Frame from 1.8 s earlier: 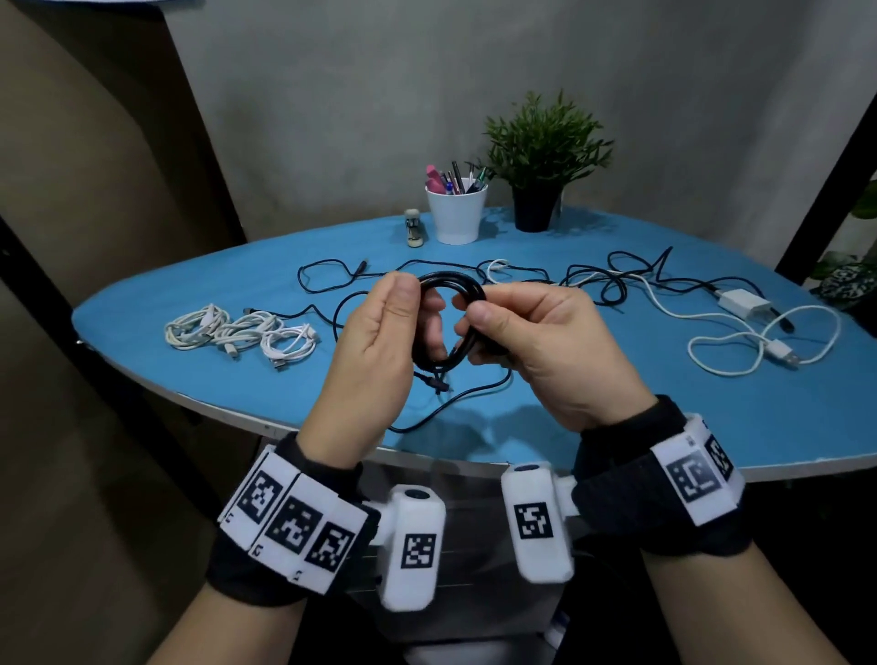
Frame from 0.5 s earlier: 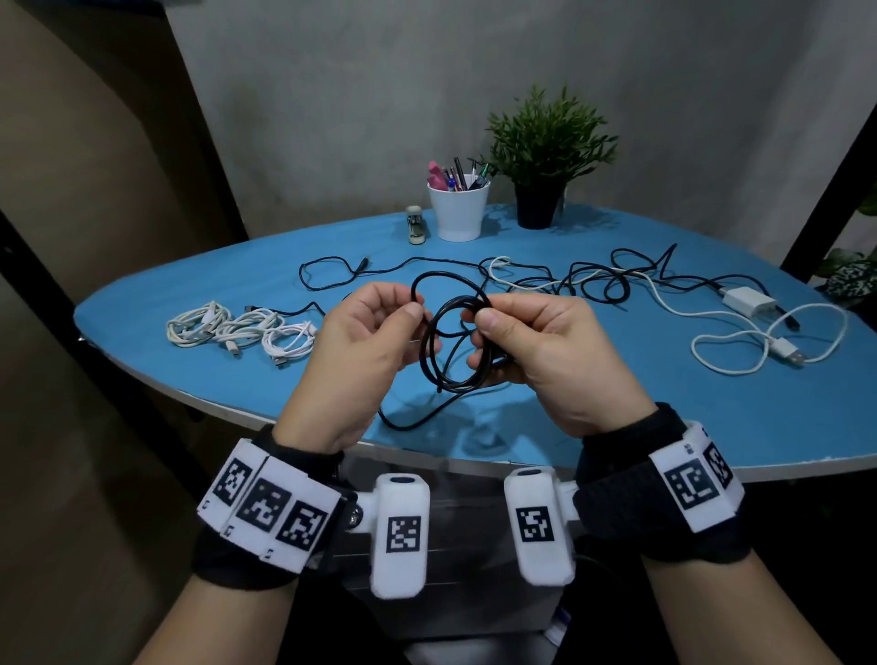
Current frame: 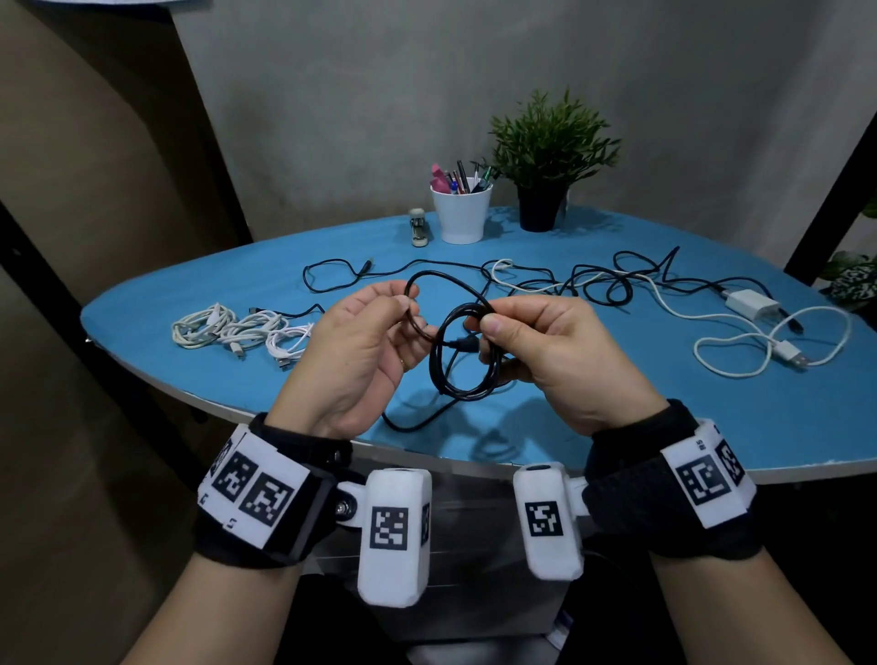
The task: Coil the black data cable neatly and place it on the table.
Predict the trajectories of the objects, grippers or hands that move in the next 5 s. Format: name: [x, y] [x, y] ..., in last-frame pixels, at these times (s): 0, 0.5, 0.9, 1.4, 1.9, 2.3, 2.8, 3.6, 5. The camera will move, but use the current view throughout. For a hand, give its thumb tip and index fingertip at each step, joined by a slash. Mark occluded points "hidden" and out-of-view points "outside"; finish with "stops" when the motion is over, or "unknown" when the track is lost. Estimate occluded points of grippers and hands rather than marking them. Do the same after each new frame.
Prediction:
short black USB cable: [459, 340] [466, 322] [470, 325] [484, 315] [486, 321] [496, 300] [476, 293] [479, 308] [484, 273]
left hand: [411, 300]/[417, 287] [430, 302]/[438, 304] [455, 314]/[455, 321] [458, 352]/[450, 338] [413, 302]/[417, 299] [405, 292]/[403, 294] [433, 282]/[436, 285] [479, 324]/[481, 329] [453, 295]/[449, 296]
right hand: [481, 322]/[464, 323] [487, 305]/[474, 301] [490, 311]/[478, 308] [511, 291]/[505, 279] [513, 304]/[498, 276] [531, 286]/[516, 273] [509, 286]/[493, 273] [503, 296]/[496, 283] [510, 274]/[499, 261]

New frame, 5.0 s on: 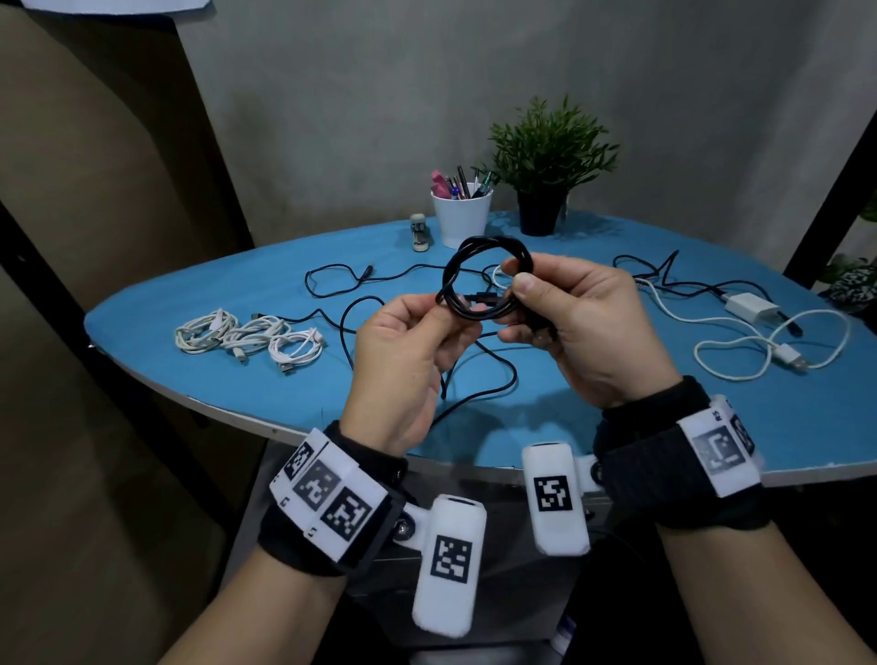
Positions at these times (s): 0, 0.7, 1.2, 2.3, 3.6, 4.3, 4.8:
short black USB cable: [485, 278] [471, 284] [465, 303] [466, 304] [459, 310] [438, 311] [395, 317]
left hand: [455, 301]/[450, 301] [454, 286]/[460, 277] [428, 263]/[456, 276] [445, 259]/[469, 278] [429, 265]/[454, 289] [409, 262]/[434, 289] [366, 272]/[388, 292]
right hand: [511, 280]/[500, 267] [495, 286]/[488, 270] [489, 305]/[480, 289] [474, 300]/[491, 265] [446, 328]/[460, 275] [421, 351]/[431, 336] [418, 331]/[425, 328]

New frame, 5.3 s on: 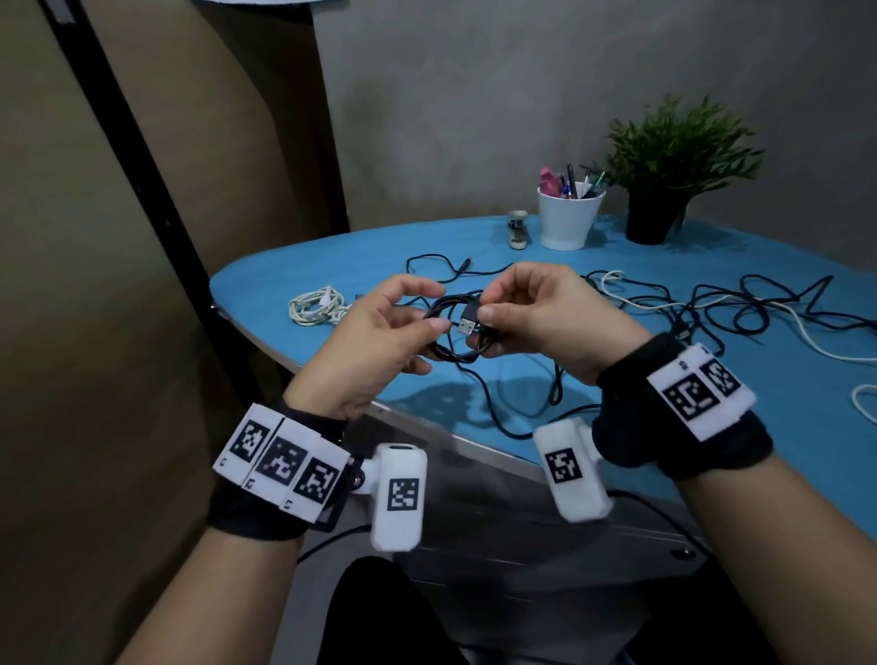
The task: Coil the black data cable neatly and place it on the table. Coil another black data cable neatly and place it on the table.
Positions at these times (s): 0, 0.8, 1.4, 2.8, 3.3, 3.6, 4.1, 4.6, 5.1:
short black USB cable: [456, 328] [337, 318] [436, 342] [508, 340] stops
long black USB cable: [491, 274] [482, 314] [499, 284] [656, 238] [613, 272] [609, 268] [646, 281] [719, 331] [650, 308]
left hand: [446, 319]/[445, 292] [333, 314]/[329, 303] [426, 343]/[427, 339] [544, 255]/[557, 271] [592, 234]/[631, 249] [608, 226]/[636, 224] [610, 293]/[665, 253] [664, 392]/[662, 405] [622, 273]/[636, 271]
right hand: [479, 314]/[489, 308] [469, 296]/[475, 293] [503, 257]/[508, 260] [752, 204]/[749, 224] [597, 323]/[589, 305] [607, 320]/[588, 327] [692, 261]/[683, 300] [832, 220]/[811, 214] [683, 307]/[655, 348]

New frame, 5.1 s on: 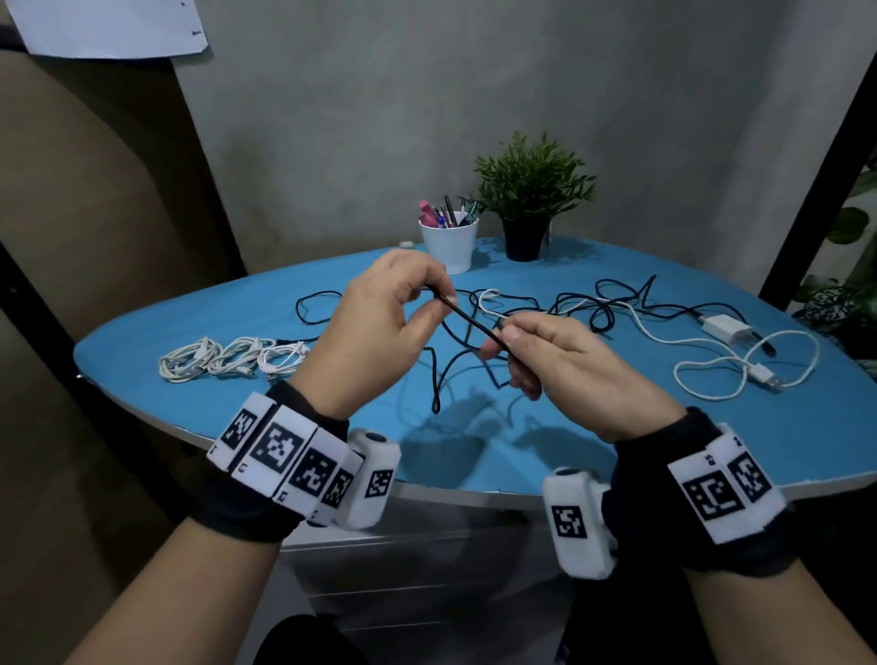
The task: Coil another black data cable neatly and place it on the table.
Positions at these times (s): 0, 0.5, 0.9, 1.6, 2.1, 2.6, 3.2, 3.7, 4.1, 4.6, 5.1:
long black USB cable: [474, 326] [506, 328] [568, 311] [468, 335] [541, 322] [488, 341] [520, 319] [567, 285] [494, 339] [526, 324] [548, 299]
left hand: [448, 298]/[454, 296] [484, 363]/[495, 374] [499, 459]/[492, 473] [423, 286]/[431, 294] [462, 426]/[477, 425] [450, 361]/[452, 365] [449, 360]/[475, 361] [467, 416]/[464, 430] [445, 318]/[445, 323] [458, 370]/[469, 365] [478, 417]/[479, 428]
right hand: [499, 322]/[484, 361] [529, 296]/[514, 318] [590, 260]/[585, 268] [476, 341]/[484, 387] [549, 277]/[530, 293] [488, 335]/[479, 353] [539, 276]/[525, 317] [554, 274]/[532, 276] [493, 327]/[494, 357] [547, 280]/[533, 317] [532, 288]/[520, 284]

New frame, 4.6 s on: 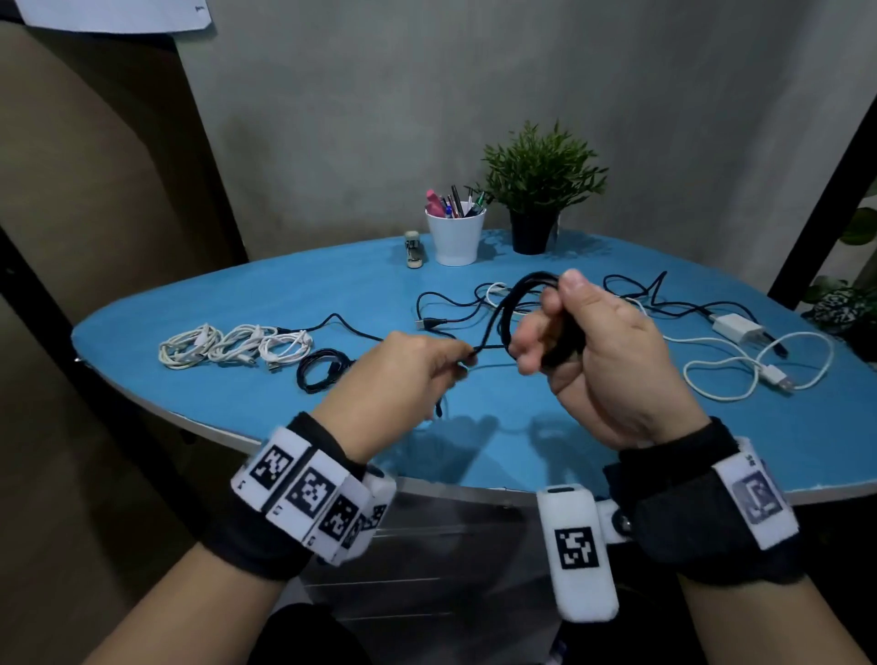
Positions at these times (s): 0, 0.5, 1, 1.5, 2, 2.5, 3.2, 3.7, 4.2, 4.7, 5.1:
long black USB cable: [539, 318] [562, 294] [476, 325] [488, 285] [510, 273] [472, 320] [504, 292] [538, 274] [468, 332] [458, 345] [460, 348]
left hand: [466, 364]/[477, 359] [486, 413]/[487, 424] [447, 281]/[451, 280] [446, 347]/[463, 351] [458, 366]/[462, 380] [417, 286]/[424, 284] [429, 356]/[465, 342] [446, 339]/[455, 346] [450, 315]/[462, 300] [450, 299]/[435, 343] [460, 295]/[441, 339]
right hand: [564, 273]/[548, 311] [547, 282]/[534, 277] [466, 323]/[477, 360] [507, 242]/[492, 266] [494, 258]/[488, 265] [445, 314]/[479, 344] [531, 243]/[513, 272] [518, 267]/[511, 280] [445, 320]/[455, 332] [471, 316]/[453, 315] [473, 324]/[454, 316]

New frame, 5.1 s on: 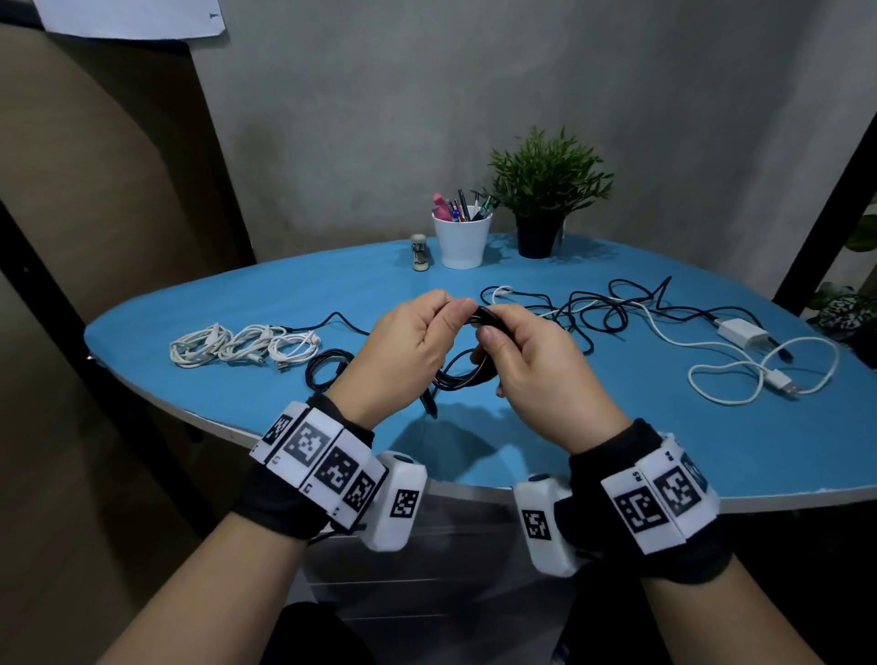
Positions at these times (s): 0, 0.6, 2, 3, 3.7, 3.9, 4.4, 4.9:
long black USB cable: [469, 348] [486, 345] [487, 341] [495, 351] [480, 323] [481, 325] [486, 316] [482, 318]
left hand: [469, 296]/[450, 340] [442, 328]/[459, 331] [470, 325]/[481, 357] [456, 349]/[438, 348] [437, 314]/[437, 315] [433, 312]/[428, 314] [462, 349]/[451, 320] [443, 308]/[433, 311]
right hand: [481, 326]/[463, 317] [503, 319]/[485, 326] [499, 318]/[484, 328] [517, 330]/[495, 303] [505, 312]/[492, 292] [501, 313]/[488, 296] [504, 306]/[495, 282] [498, 313]/[489, 291]

